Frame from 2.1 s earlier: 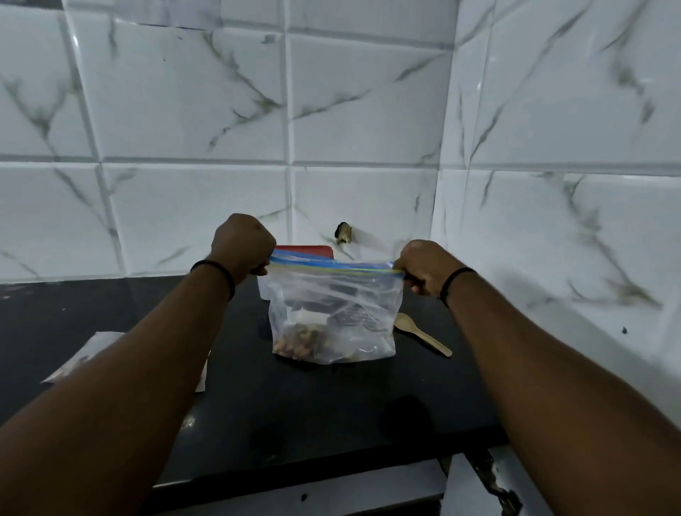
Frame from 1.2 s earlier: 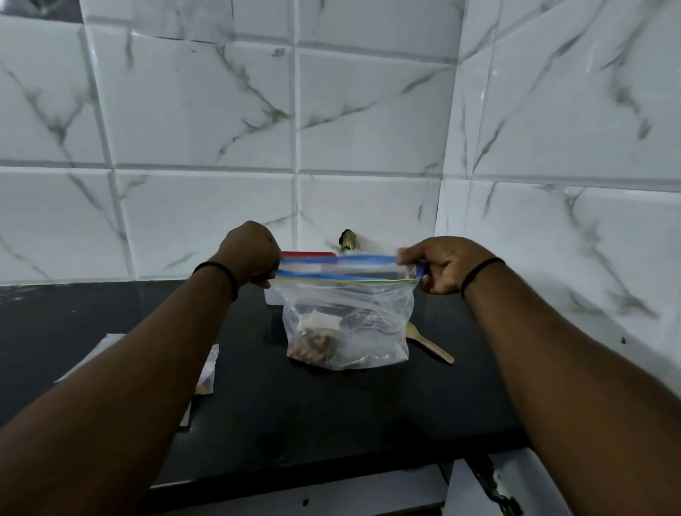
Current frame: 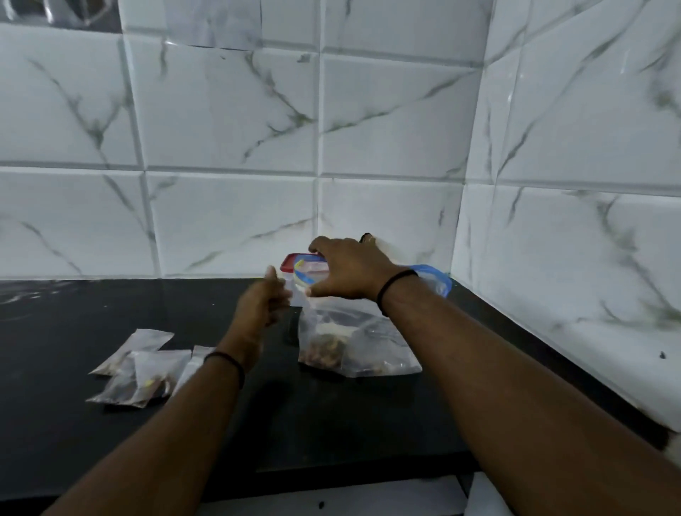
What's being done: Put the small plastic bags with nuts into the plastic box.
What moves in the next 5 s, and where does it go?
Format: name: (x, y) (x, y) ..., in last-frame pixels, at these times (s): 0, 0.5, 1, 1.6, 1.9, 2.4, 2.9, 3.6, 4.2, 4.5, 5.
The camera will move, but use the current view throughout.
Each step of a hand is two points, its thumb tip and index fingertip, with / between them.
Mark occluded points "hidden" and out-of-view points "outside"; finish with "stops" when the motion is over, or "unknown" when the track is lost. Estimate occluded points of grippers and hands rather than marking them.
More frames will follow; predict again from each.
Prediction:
large zip bag of nuts with blue seal: (356, 325) (361, 300) (372, 306) (356, 299) (353, 295) (355, 296) (360, 281) (358, 314) (363, 326) (366, 317) (361, 314)
left hand: (277, 270)/(291, 286) (316, 340)/(311, 343) (315, 309)/(291, 290) (412, 366)/(415, 347) (426, 333)/(419, 331) (315, 234)/(314, 238) (313, 202)/(311, 212) (317, 232)/(305, 221) (343, 294)/(327, 286) (333, 289)/(315, 282) (323, 282)/(326, 272)
right hand: (308, 289)/(314, 258) (334, 218)/(331, 215) (425, 297)/(427, 274) (409, 242)/(424, 242) (393, 210)/(400, 224) (415, 239)/(420, 232) (436, 204)/(431, 205) (405, 233)/(414, 245) (398, 309)/(405, 291) (398, 295)/(421, 282) (398, 299)/(413, 292)

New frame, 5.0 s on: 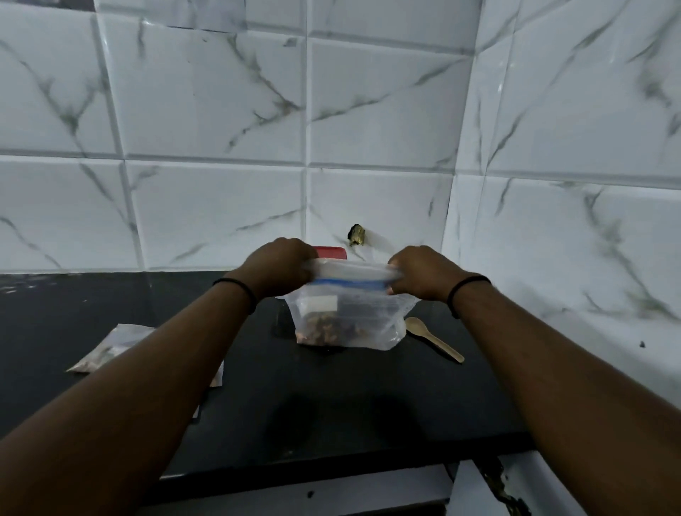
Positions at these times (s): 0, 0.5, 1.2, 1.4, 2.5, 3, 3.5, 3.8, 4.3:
large zip bag of nuts with blue seal: (349, 306) (364, 337) (362, 333) (366, 339) (396, 340) (408, 319) (394, 320) stops
clear plastic box: (310, 279) (310, 279) (310, 279) (310, 279) (310, 279) (310, 279) (304, 277) (304, 280) (292, 316)
red plastic lid: (325, 253) (325, 253) (325, 253) (325, 253) (325, 253) (325, 253) (302, 253) (303, 254) (288, 283)
left hand: (310, 275)/(313, 264) (338, 291)/(321, 298) (344, 312)/(331, 312) (350, 307)/(326, 322) (390, 306)/(376, 317) (310, 279)/(307, 276) (283, 291)/(263, 275) (284, 293)/(278, 277) (293, 317)/(253, 311)
right hand: (386, 291)/(401, 284) (378, 309)/(414, 316) (369, 316)/(376, 316) (370, 323)/(384, 327) (413, 328)/(415, 325) (376, 306)/(377, 306) (321, 291)/(357, 277) (318, 291)/(336, 278) (310, 326)/(332, 306)

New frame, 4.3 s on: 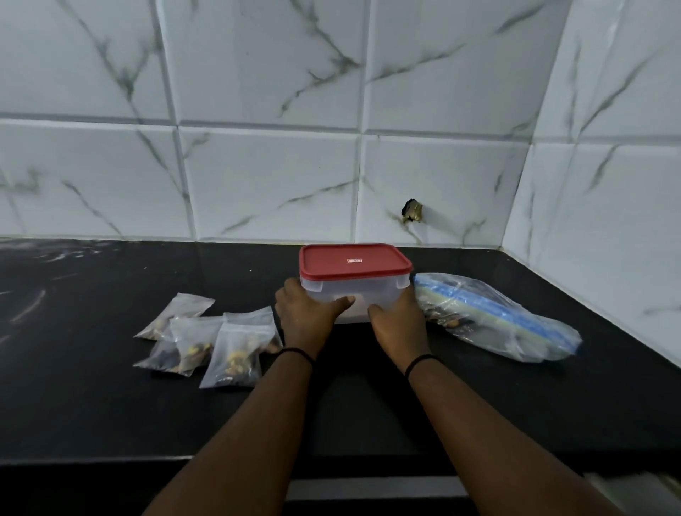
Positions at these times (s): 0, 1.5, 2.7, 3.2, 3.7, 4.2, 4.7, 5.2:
large zip bag of nuts with blue seal: (495, 317) (495, 317) (497, 323) (493, 328) (490, 330) (505, 338) (488, 252) (359, 261)
red plastic lid: (354, 261) (402, 210) (393, 394) stops
left hand: (354, 297)/(311, 288) (350, 300)/(319, 279) (451, 289)/(454, 271) (462, 295)/(453, 293) (460, 305)/(441, 289) (464, 311)/(437, 306) (434, 222)/(396, 220) (311, 258)/(310, 249)
right hand: (371, 308)/(393, 287) (405, 176)/(402, 183) (529, 313)/(532, 312) (513, 311)/(514, 328) (508, 325)/(515, 325) (526, 327)/(551, 334) (508, 225)/(541, 244) (399, 259)/(408, 235)

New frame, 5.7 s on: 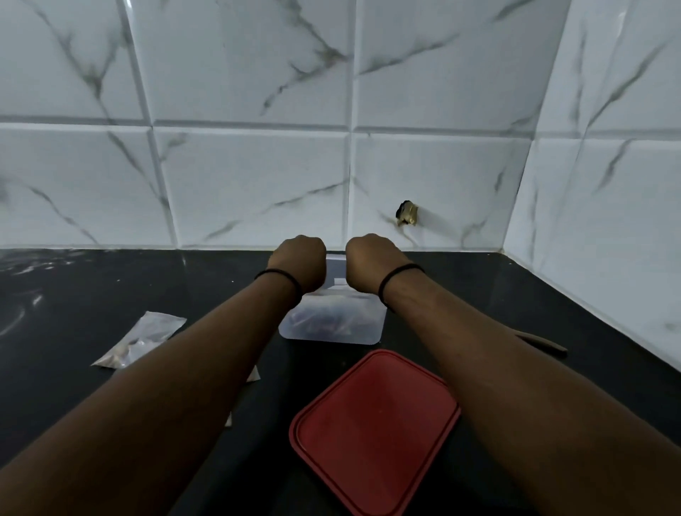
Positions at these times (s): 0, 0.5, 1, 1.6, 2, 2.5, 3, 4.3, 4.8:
red plastic lid: (375, 431) (375, 431) (386, 416) (428, 321) (420, 326) stops
small plastic bag of nuts: (204, 398) (204, 398) (204, 398) (204, 398) (204, 398) (196, 393) (270, 355) (346, 276) (347, 303)
small plastic bag of nuts: (230, 350) (230, 350) (230, 350) (230, 350) (230, 350) (230, 350) (227, 358) (309, 272) (313, 301)
left hand: (302, 265)/(307, 268) (307, 261)/(310, 272) (384, 374)/(341, 372) (398, 319)/(382, 331) (331, 281)/(322, 305) (156, 340)/(136, 336) (227, 337)/(202, 328) (309, 249)/(314, 256) (321, 259)/(332, 267)
right hand: (364, 264)/(363, 269) (352, 268)/(352, 273) (396, 386)/(447, 373) (426, 323)/(427, 329) (389, 302)/(398, 319) (199, 375)/(247, 370) (297, 334)/(297, 320) (355, 259)/(350, 249) (353, 257)/(345, 260)

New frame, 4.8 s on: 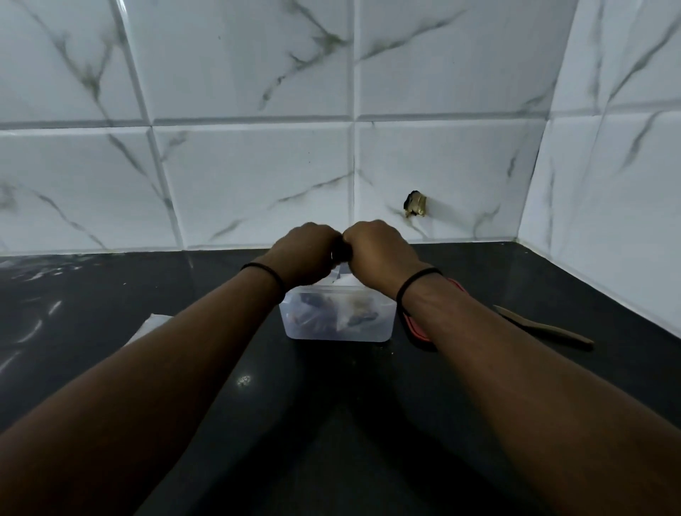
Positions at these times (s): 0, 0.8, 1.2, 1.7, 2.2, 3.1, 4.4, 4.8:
small plastic bag of nuts: (156, 383) (156, 383) (145, 392) (146, 387) (258, 282) (341, 279) hidden hidden
small plastic bag of nuts: (116, 398) (116, 398) (108, 405) (112, 394) (198, 318) (316, 282) hidden hidden
small plastic bag of nuts: (150, 327) (150, 327) (150, 327) (150, 327) (150, 327) (150, 327) (148, 340) (146, 333)
left hand: (326, 254)/(339, 262) (178, 301)/(171, 310) (148, 356)/(105, 374) (147, 354)/(136, 364) (216, 274)/(211, 285) (313, 248)/(321, 233) (138, 312)/(131, 347) (138, 307)/(132, 320)
right hand: (359, 250)/(351, 255) (253, 292)/(247, 291) (171, 362)/(194, 363) (187, 369)/(188, 361) (288, 269)/(286, 260) (358, 256)/(346, 253) (168, 325)/(193, 349) (159, 316)/(166, 325)

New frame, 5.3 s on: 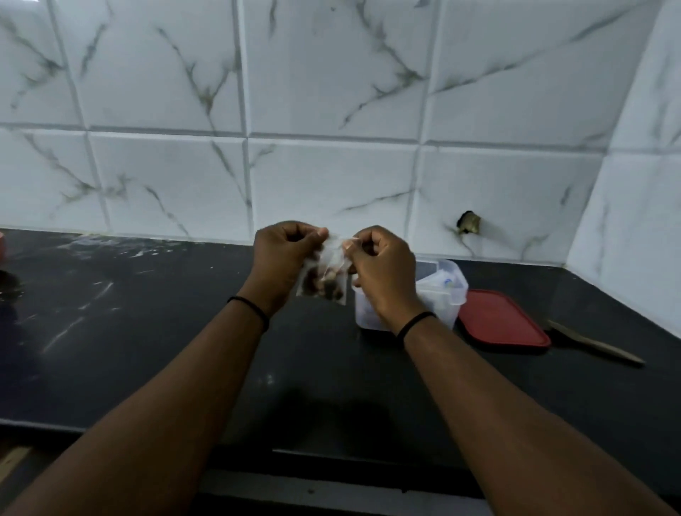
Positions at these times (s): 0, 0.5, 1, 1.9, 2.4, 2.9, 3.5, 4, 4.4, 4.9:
red plastic lid: (500, 318) (500, 318) (500, 318) (496, 291) (473, 219) (430, 239) (421, 258) (414, 267) stops
small plastic bag of nuts: (326, 269) (405, 269) (405, 288) hidden hidden hidden hidden hidden hidden hidden
left hand: (324, 235)/(322, 244) (399, 249)/(394, 247) (391, 277)/(391, 282) (352, 259)/(350, 269) (357, 248)/(368, 255) (371, 246)/(370, 237) (370, 252)/(364, 254) (370, 262)/(365, 247) (362, 268)/(366, 246) (369, 256)/(373, 247)
right hand: (343, 243)/(349, 245) (420, 255)/(423, 260) (415, 272)/(407, 277) (486, 301)/(495, 307) (513, 211)/(510, 212) (496, 220)/(484, 236) (464, 252)/(463, 245) (454, 257)/(447, 256) (442, 256)/(441, 248) (440, 265)/(438, 251)

